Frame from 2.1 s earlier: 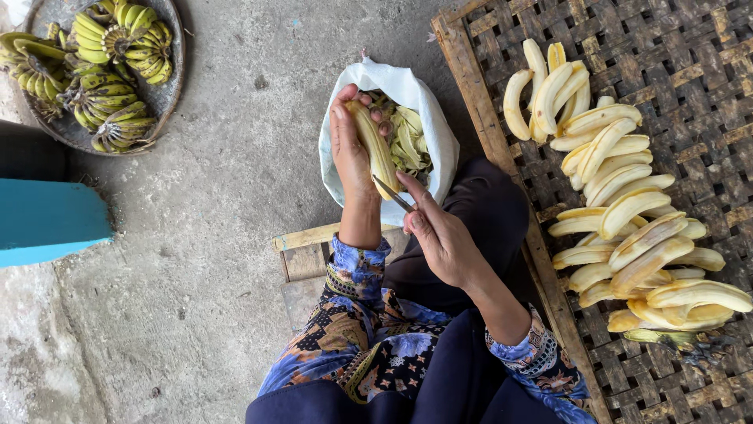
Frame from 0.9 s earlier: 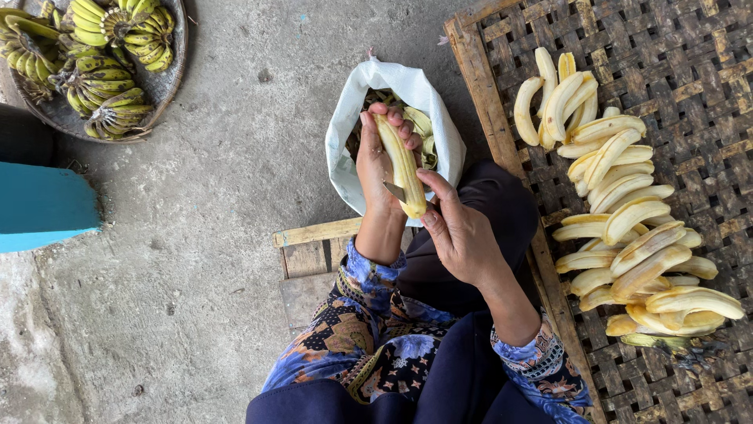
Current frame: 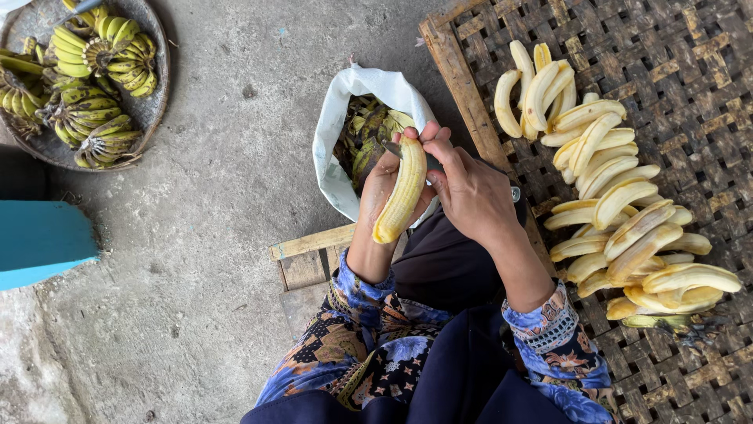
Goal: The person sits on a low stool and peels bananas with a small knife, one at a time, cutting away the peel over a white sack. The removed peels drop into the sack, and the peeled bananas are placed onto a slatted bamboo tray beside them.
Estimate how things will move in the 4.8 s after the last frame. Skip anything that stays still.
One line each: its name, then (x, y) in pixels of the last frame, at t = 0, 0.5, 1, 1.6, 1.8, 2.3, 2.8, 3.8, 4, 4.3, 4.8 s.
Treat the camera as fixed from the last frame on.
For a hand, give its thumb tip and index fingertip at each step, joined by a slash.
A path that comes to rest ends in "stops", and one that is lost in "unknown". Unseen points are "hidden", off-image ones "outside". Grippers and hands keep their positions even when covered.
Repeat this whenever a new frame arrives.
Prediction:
small knife: (424, 161) (478, 139) outside outside outside hidden hidden (377, 132) (374, 135) (377, 129) (397, 121)
long peeled banana: (405, 191) (429, 182) (665, 233) (674, 252) stops
dark banana stalk with green peel scraps: (679, 326) (679, 326) (679, 326) (679, 326) (699, 343) (424, 89) hidden hidden (389, 122) stops
short ripe banana: hidden outside outside outside outside outside outside (380, 146) (380, 147) (385, 144) (366, 140)
left hand: (397, 138)/(411, 133) (403, 126)/(434, 123) (649, 205)/(649, 194) (633, 296)/(656, 316) (661, 316)/(690, 325) (399, 108)/(412, 69) (435, 141)/(424, 112) (381, 146)/(368, 115) (382, 149)/(370, 122) (389, 153)/(379, 134) (374, 149)/(347, 130)
right hand: (430, 174)/(432, 141) (479, 167)/(462, 123) outside (686, 415)/outside (675, 418)/outside (503, 348)/(522, 343) (669, 333)/(703, 309) (388, 144)/(389, 108) (389, 147)/(391, 117) (391, 142)/(398, 126) (407, 131)/(401, 137)

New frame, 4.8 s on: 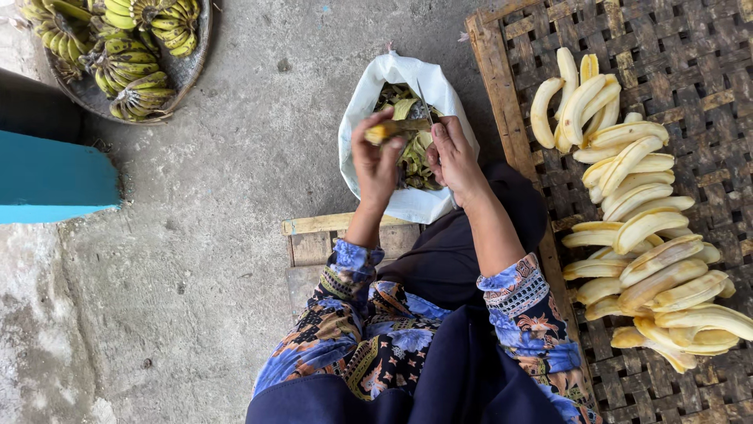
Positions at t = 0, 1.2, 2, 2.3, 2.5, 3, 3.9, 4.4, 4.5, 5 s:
small knife: (428, 114) (387, 142) (393, 153) (394, 148) (401, 137) hidden hidden hidden (429, 124) (473, 129)
short ripe banana: (394, 128) (372, 134) (386, 135) (390, 135) (397, 138) (401, 140) (410, 131) (410, 133) (404, 130) (416, 139)
left hand: (401, 139)/(377, 116) (345, 126)/(361, 107) (390, 138)/(371, 113) (393, 139)/(376, 113) (393, 136)/(382, 110) (412, 142)/(381, 104) (419, 133)/(389, 103) (408, 124)/(401, 111) (406, 122)/(397, 111) (413, 140)/(405, 109)
right hand: (437, 126)/(430, 132) (399, 153)/(401, 130) (411, 163)/(413, 147) (413, 161)/(417, 147) (417, 157)/(422, 147) (422, 148)/(429, 150) (447, 134)/(456, 130) (428, 142)/(442, 141) (412, 154)/(434, 140) (451, 133)/(449, 131)

